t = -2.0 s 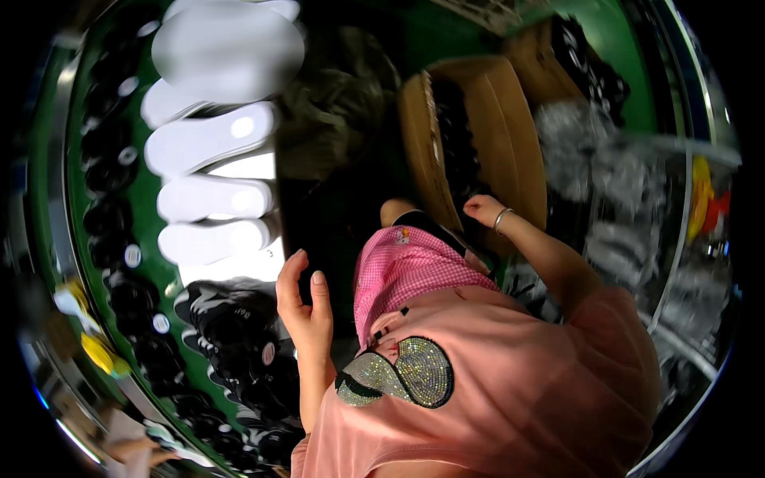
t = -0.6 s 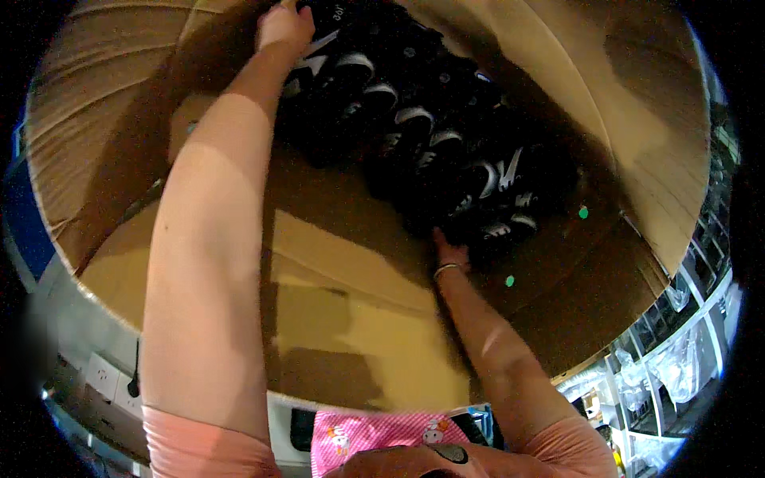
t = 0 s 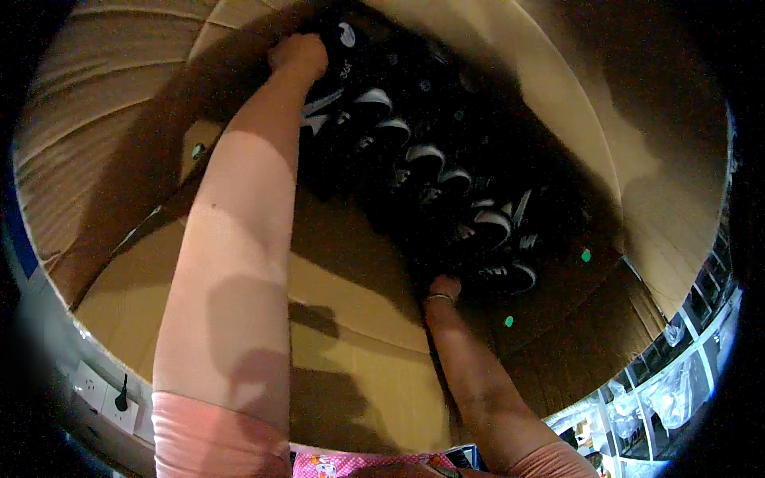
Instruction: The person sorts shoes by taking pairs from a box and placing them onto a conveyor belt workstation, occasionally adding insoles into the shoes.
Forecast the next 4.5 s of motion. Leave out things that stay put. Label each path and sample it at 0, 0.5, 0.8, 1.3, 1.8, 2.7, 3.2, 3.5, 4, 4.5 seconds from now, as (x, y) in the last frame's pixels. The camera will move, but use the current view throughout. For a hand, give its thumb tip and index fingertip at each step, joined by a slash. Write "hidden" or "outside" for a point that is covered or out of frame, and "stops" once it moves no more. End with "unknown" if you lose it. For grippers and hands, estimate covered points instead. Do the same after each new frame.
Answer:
pair of black sneakers with a round tag: (329, 84) (315, 190) hidden hidden outside hidden hidden hidden hidden hidden
pair of black sneakers with a round tag: (490, 272) (472, 309) (510, 407) hidden hidden hidden hidden hidden hidden hidden
left hand: (305, 56)/(303, 51) (236, 223)/(238, 134) unknown
right hand: (438, 273)/(447, 265) (488, 335)/(473, 324) (553, 391)/(533, 363) unknown

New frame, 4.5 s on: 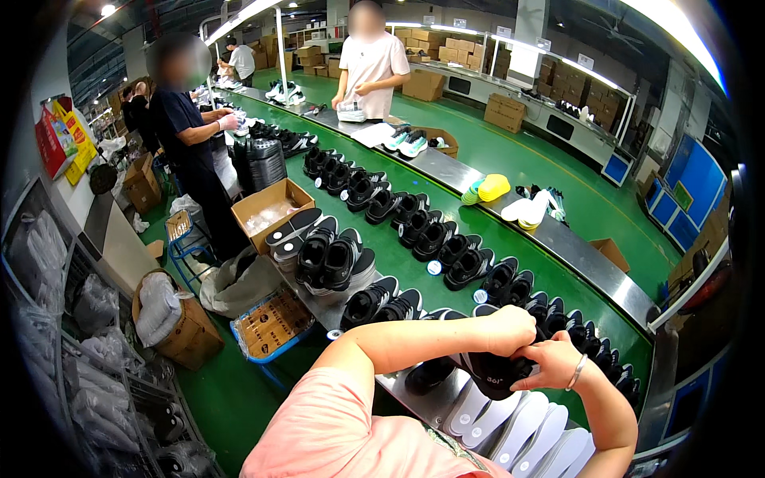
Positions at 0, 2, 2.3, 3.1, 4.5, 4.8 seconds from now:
pair of black sneakers with a round tag: (500, 356) outside outside outside hidden hidden
pair of black sneakers with grey trim: (329, 255) hidden hidden hidden (338, 250) (397, 241)
pair of black sneakers with grey trim: (380, 307) hidden hidden hidden (373, 323) (422, 403)
right hand: (515, 392)/(517, 364) outside outside outside (348, 340)/(368, 336) (382, 413)/(407, 408)

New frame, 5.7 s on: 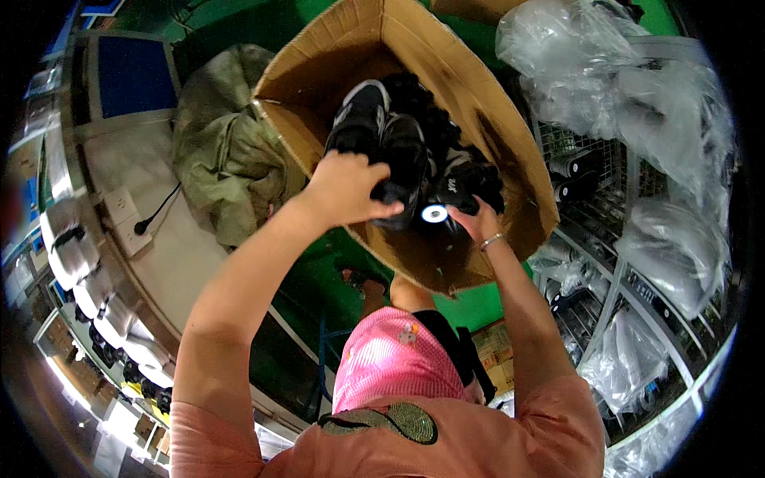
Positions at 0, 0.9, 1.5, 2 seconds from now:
pair of black sneakers with grey trim: (380, 149) (391, 167) hidden hidden
pair of black sneakers with grey trim: (464, 185) (455, 167) hidden hidden
left hand: (395, 210)/(377, 178) (408, 182)/(411, 169) (240, 417)/(222, 415) (243, 405)/(243, 395)
right hand: (450, 209)/(463, 198) (448, 215)/(448, 200) (264, 389)/(245, 385) (242, 406)/(225, 399)

